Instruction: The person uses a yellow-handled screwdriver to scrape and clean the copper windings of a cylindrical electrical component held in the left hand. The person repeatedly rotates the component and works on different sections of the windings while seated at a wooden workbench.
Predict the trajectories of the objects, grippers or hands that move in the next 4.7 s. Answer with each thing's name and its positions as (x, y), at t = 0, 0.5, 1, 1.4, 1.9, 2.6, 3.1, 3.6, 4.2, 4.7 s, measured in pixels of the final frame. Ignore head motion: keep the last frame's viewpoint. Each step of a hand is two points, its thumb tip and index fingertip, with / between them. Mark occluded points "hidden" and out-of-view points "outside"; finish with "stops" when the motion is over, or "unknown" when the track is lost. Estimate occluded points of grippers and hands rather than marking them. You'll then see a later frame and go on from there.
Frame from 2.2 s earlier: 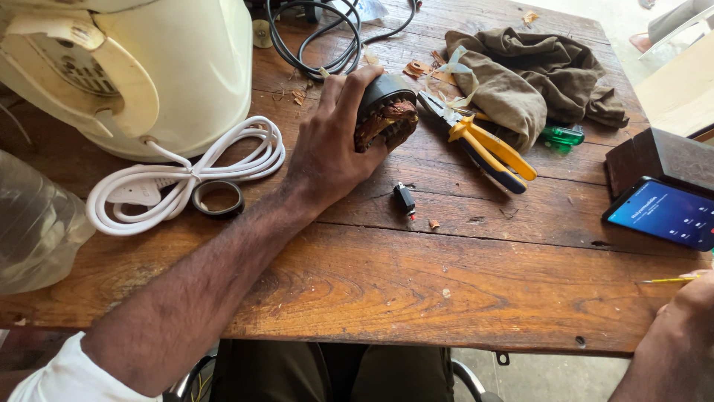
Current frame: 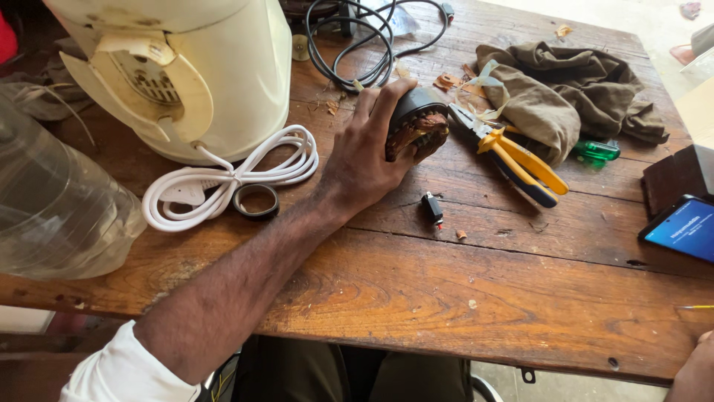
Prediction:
yellow-handled screwdriver: (703, 307) (702, 307) (706, 305) outside outside outside outside (712, 300) (702, 302) (700, 309)
right hand: outside outside outside outside outside outside outside outside outside outside/(698, 271)

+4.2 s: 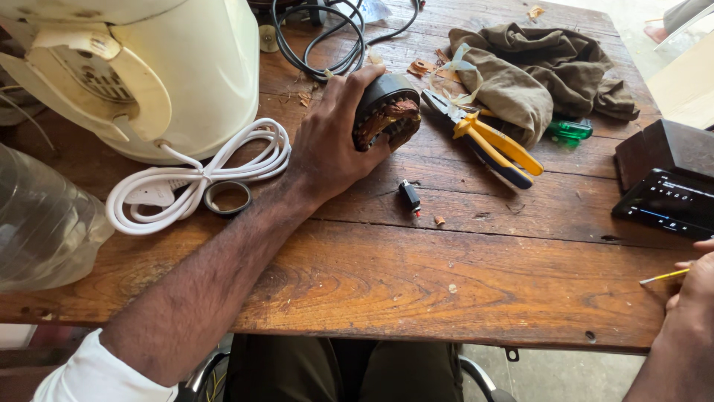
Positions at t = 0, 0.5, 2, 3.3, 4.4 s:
yellow-handled screwdriver: (675, 272) (673, 279) (584, 139) (416, 146) (406, 147)
right hand: outside/(695, 250) (713, 239)/(671, 243) (601, 118)/(593, 110) (428, 139)/(434, 135) (414, 150)/(424, 140)

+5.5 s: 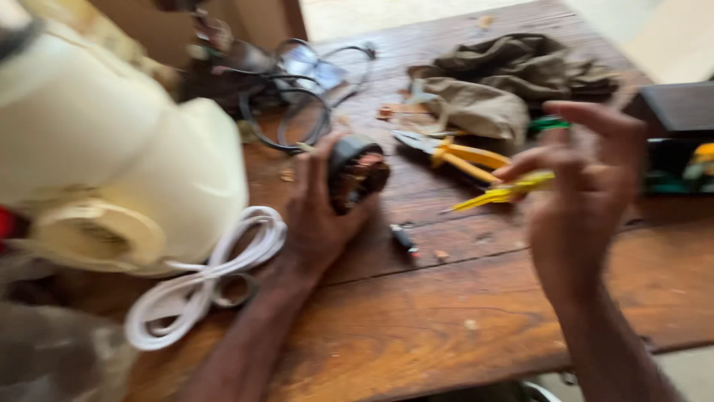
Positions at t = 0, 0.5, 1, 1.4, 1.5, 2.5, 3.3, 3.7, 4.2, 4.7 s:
yellow-handled screwdriver: (504, 193) outside outside (589, 198) (483, 177) (414, 198) (402, 193) (412, 205) (406, 207) (406, 205)
right hand: (568, 155)/(577, 128) outside outside (660, 122)/(630, 114) (522, 113)/(509, 101) (411, 186)/(420, 173) (397, 196)/(404, 176) (397, 209)/(402, 195) (392, 212)/(393, 187) (389, 208)/(389, 189)

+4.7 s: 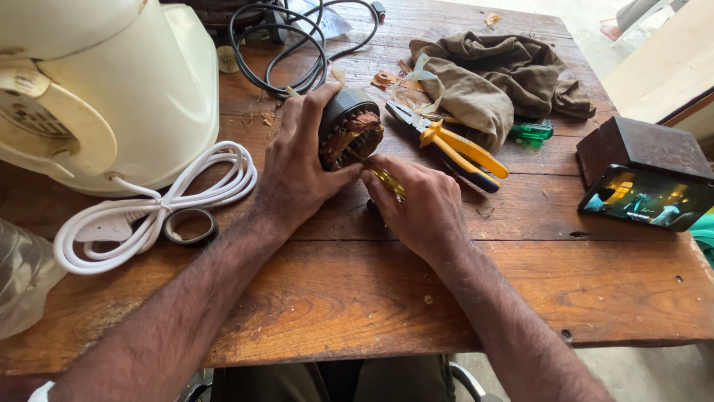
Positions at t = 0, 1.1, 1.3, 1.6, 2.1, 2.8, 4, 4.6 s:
yellow-handled screwdriver: (385, 178) (387, 172) (387, 171) (388, 171) (408, 155) stops
left hand: (369, 162)/(336, 86) (373, 163)/(329, 83) (372, 162)/(326, 82) (372, 163)/(330, 83) (358, 149)/(337, 81) (358, 148)/(336, 86) (362, 147)/(334, 84) (355, 148)/(335, 85)
right hand: (368, 176)/(372, 158) (364, 168)/(369, 154) (364, 166)/(369, 153) (362, 167)/(369, 155) (396, 156)/(400, 147) (401, 152)/(406, 146) (397, 153)/(405, 146) (394, 154)/(400, 147)

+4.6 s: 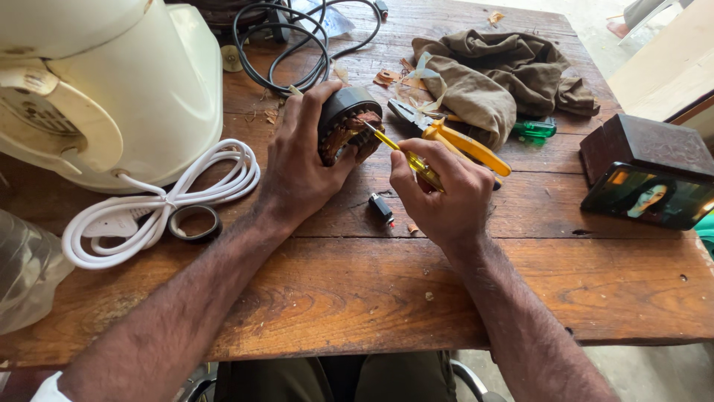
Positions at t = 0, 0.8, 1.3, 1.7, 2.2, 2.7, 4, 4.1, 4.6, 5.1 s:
yellow-handled screwdriver: (405, 154) (407, 154) (406, 155) (406, 156) (405, 155) (402, 159) hidden hidden (386, 166) (386, 167)
left hand: (357, 146)/(337, 83) (364, 149)/(338, 84) (363, 146)/(340, 85) (359, 156)/(349, 83) stops
right hand: (396, 152)/(402, 145) (398, 151)/(405, 146) (396, 153)/(403, 148) (396, 153)/(404, 148) (398, 151)/(403, 145) (395, 155)/(401, 149) (366, 163)/(366, 147) (362, 164)/(360, 145) (371, 165)/(371, 143) (372, 167)/(372, 146)

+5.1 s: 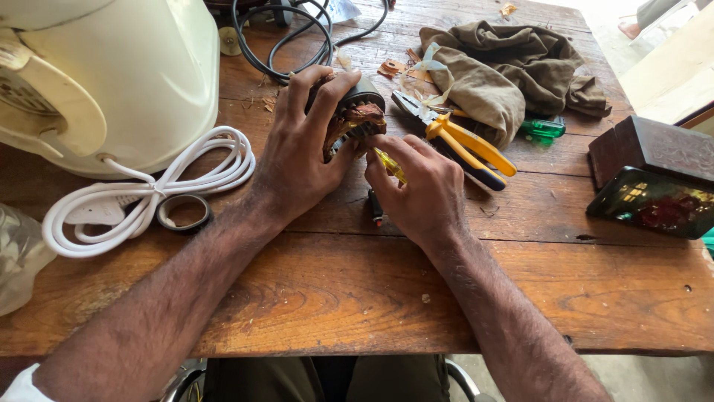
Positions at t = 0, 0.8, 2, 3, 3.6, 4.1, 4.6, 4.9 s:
left hand: (360, 142)/(353, 75) (361, 143)/(355, 70) (357, 142)/(353, 73) (356, 143)/(354, 73) (354, 143)/(354, 73) (353, 143)/(355, 73) (364, 154)/(357, 71) (371, 164)/(358, 72)
right hand: (372, 161)/(373, 139) (368, 164)/(368, 144) (373, 169)/(373, 147) (377, 168)/(374, 154) (374, 166)/(372, 148) (367, 161)/(368, 142) (369, 157)/(371, 142) (368, 156)/(380, 139)

